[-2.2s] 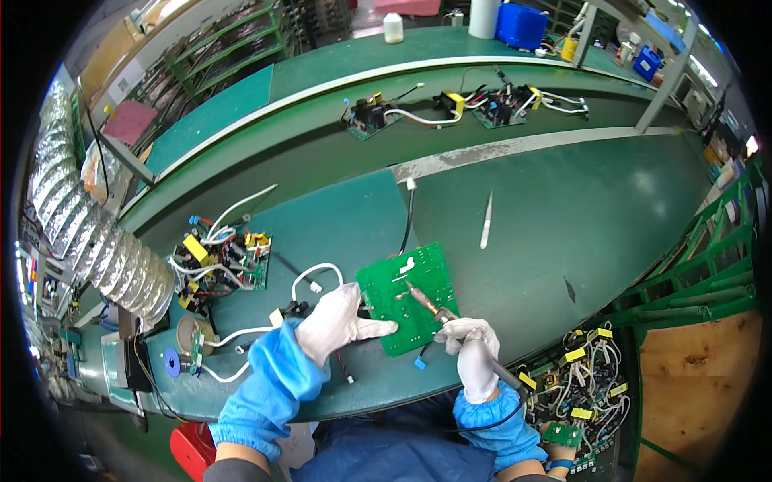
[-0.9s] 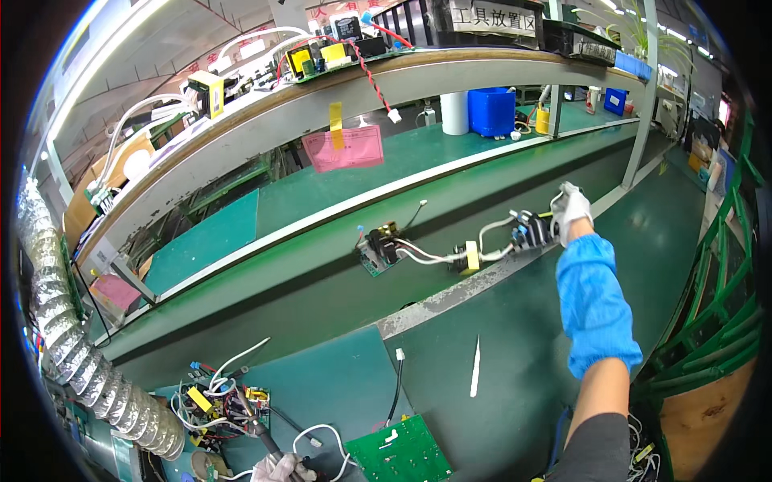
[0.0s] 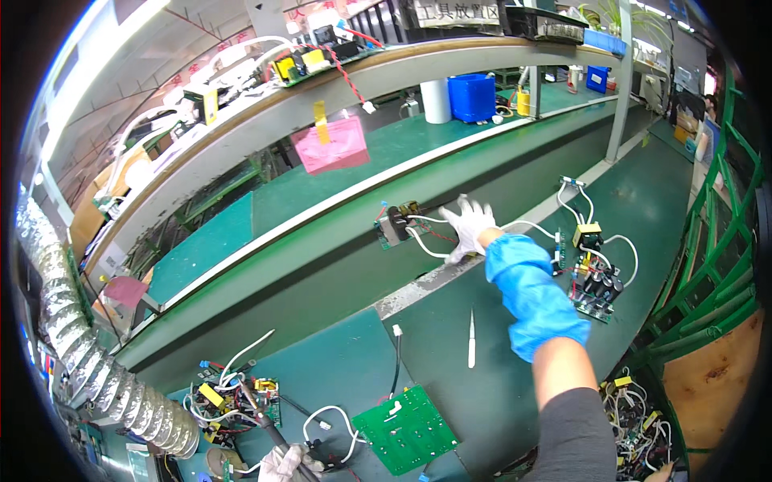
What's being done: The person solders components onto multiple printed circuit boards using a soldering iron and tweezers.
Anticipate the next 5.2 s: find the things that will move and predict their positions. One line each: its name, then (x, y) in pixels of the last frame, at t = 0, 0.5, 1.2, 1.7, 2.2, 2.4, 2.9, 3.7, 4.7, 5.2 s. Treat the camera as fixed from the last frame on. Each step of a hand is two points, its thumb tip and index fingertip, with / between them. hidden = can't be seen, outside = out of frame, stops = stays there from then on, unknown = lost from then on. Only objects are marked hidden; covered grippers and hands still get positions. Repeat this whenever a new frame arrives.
soldering iron: (273, 431) (275, 462) (312, 466) (384, 442) (440, 430) (456, 425) (462, 438) (483, 419) (472, 429) (488, 445)
circuit board assembly with yellow transformer and white wires: (416, 229) (451, 233) (517, 276) (518, 298) stops
thin solder wire: hidden hidden hidden outside outside outside outside (374, 447) (381, 445) (386, 446)
left hand: (296, 448)/(299, 455) (295, 475)/(303, 477) outside outside/(406, 481) outside outside (198, 479)/(205, 463) (370, 457)/(371, 447) (375, 455)/(376, 447) (387, 458)/(384, 439)
right hand: (457, 263)/(451, 214) (442, 168)/(443, 166) (496, 310)/(506, 303) (409, 463)/(370, 460) (420, 422)/(413, 416) (438, 413)/(438, 403) (453, 430)/(452, 403) (483, 402)/(469, 411) (456, 427)/(460, 432) (474, 445)/(480, 443)

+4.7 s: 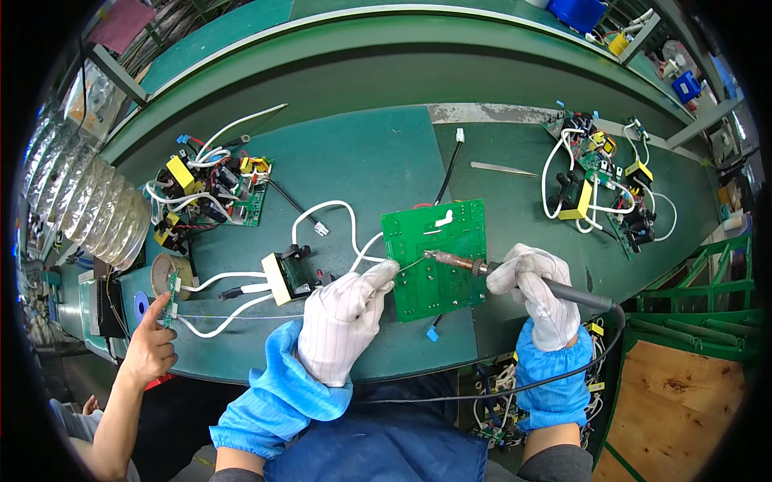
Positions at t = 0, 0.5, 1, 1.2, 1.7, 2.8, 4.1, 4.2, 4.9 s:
soldering iron: (531, 281) (535, 310) (535, 280) (528, 285) (451, 263) (511, 225) (525, 188) (541, 206) (470, 327)
green circuit board wired to a transformer and small board: (435, 259) (435, 259) (435, 259) (435, 259) (401, 268) (417, 267) (409, 255) (414, 263) (421, 320)
thin solder wire: (401, 270) (411, 271) (356, 325) (333, 348) (353, 377) stops
left hand: (380, 286)/(391, 272) (394, 293)/(404, 263) (347, 349)/(345, 325) (319, 354)/(311, 332) (165, 331)/(173, 314) (201, 340)/(188, 304) (135, 336)/(134, 289) (112, 336)/(108, 308) (163, 298)/(165, 282)
right hand: (523, 268)/(505, 283) (531, 302)/(516, 307) (538, 281)/(541, 245) (534, 277)/(539, 240) (393, 277)/(451, 219) (490, 210)/(512, 179) (485, 192)/(527, 142) (480, 211)/(531, 181) (433, 344)/(444, 338)

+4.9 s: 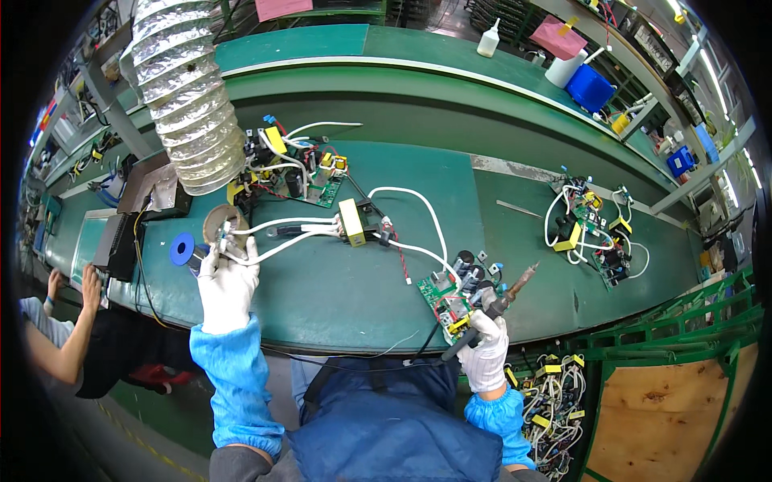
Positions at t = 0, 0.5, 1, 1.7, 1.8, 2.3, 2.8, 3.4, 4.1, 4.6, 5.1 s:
soldering iron: (489, 316) (482, 298) (480, 304) (485, 302) (487, 302) (483, 304) (474, 304) (485, 302) (485, 299) (485, 300) (484, 307)
green circuit board wired to a transformer and small board: (461, 295) (452, 293) (451, 290) (451, 287) (459, 287) (457, 289) (448, 288) (456, 287) (447, 290) stops
left hand: (213, 245)/(218, 232) (201, 231)/(206, 218) (227, 271)/(216, 251) (233, 275)/(220, 267) (237, 287)/(212, 279) (296, 295)/(275, 263) (361, 304)/(360, 265) (228, 293)/(196, 267) (201, 255)/(213, 245) (233, 265)/(224, 246) (216, 259)/(220, 246)
right hand: (454, 334)/(471, 318) (439, 324)/(466, 298) (450, 316)/(469, 297) (453, 311)/(472, 296) (446, 313)/(470, 292) (448, 311)/(475, 301) (446, 312)/(465, 294) (438, 317)/(472, 298) (439, 314)/(472, 302) (444, 310)/(472, 299) (450, 311)/(472, 302)

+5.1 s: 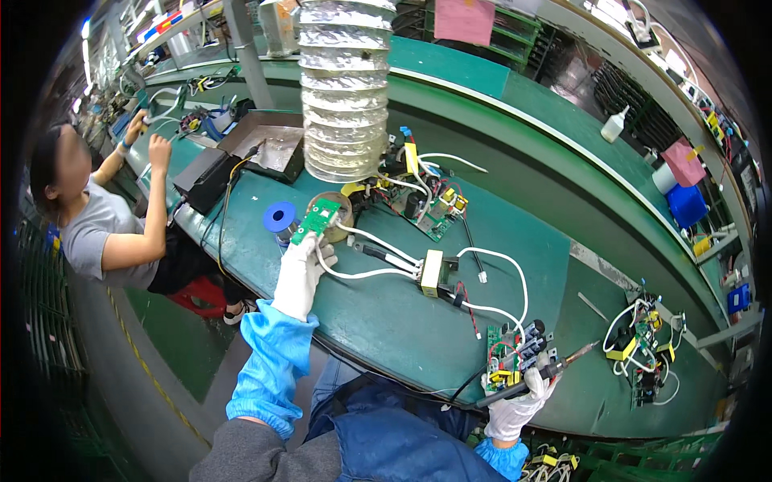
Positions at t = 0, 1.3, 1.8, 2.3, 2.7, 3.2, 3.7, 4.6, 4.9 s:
soldering iron: (533, 381) (549, 352) (549, 353) (562, 365) (573, 385) (571, 381) (576, 351) (554, 375) (541, 380)
green circuit board wired to a transformer and small board: (516, 355) (520, 311) (517, 311) (525, 312) stops
thin solder wire: (428, 392) (428, 392) (428, 392) (428, 392) (440, 385) (499, 319) (509, 308) stops
left hand: (310, 239)/(316, 228) (507, 299)/(496, 295) (490, 277)/(478, 270) (340, 380)/(353, 348) (427, 398)/(436, 379) (476, 317)/(495, 317) (487, 305)/(501, 305) (482, 316)/(504, 312) (484, 315)/(505, 311)
right hand: (501, 373)/(526, 373) (517, 343)/(551, 338) (515, 347)/(550, 340) (553, 350)/(576, 344) (569, 383)/(583, 365) (584, 362)/(568, 360) (580, 331)/(559, 341) (546, 358)/(546, 361) (527, 364)/(534, 358)

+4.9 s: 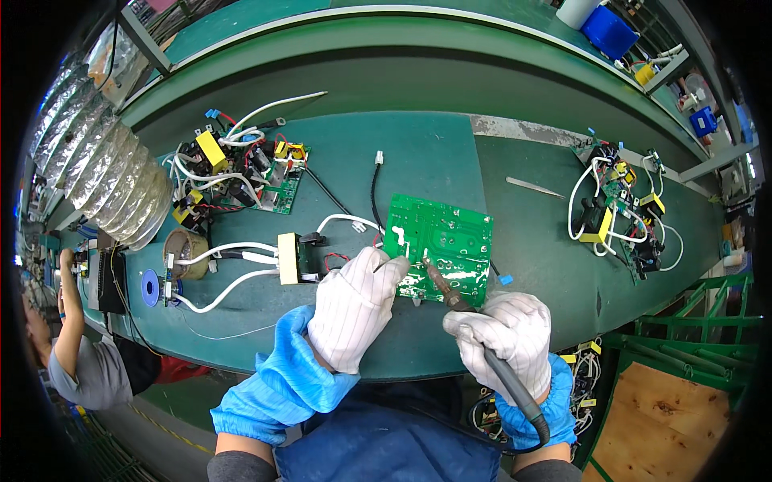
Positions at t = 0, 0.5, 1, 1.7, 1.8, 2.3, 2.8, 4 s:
soldering iron: (485, 345) (508, 349) (487, 335) (508, 324) (505, 324) (494, 341) (488, 342) hidden
thin solder wire: (410, 265) (411, 267) (413, 265) (417, 265) (417, 265) (418, 269) (393, 357) hidden
left hand: (384, 278)/(405, 264) (395, 284)/(400, 269) (396, 277)/(401, 264) (403, 277)/(410, 267) (403, 277)/(410, 267) (399, 286)/(406, 274) (383, 369)/(387, 360) (125, 293)/(134, 288)
right hand: (460, 326)/(461, 324) (486, 336)/(485, 332) (472, 312)/(469, 317) (487, 301)/(487, 298) (481, 305)/(485, 300) (461, 333)/(482, 317) (457, 332)/(460, 321) (469, 260)/(474, 217)

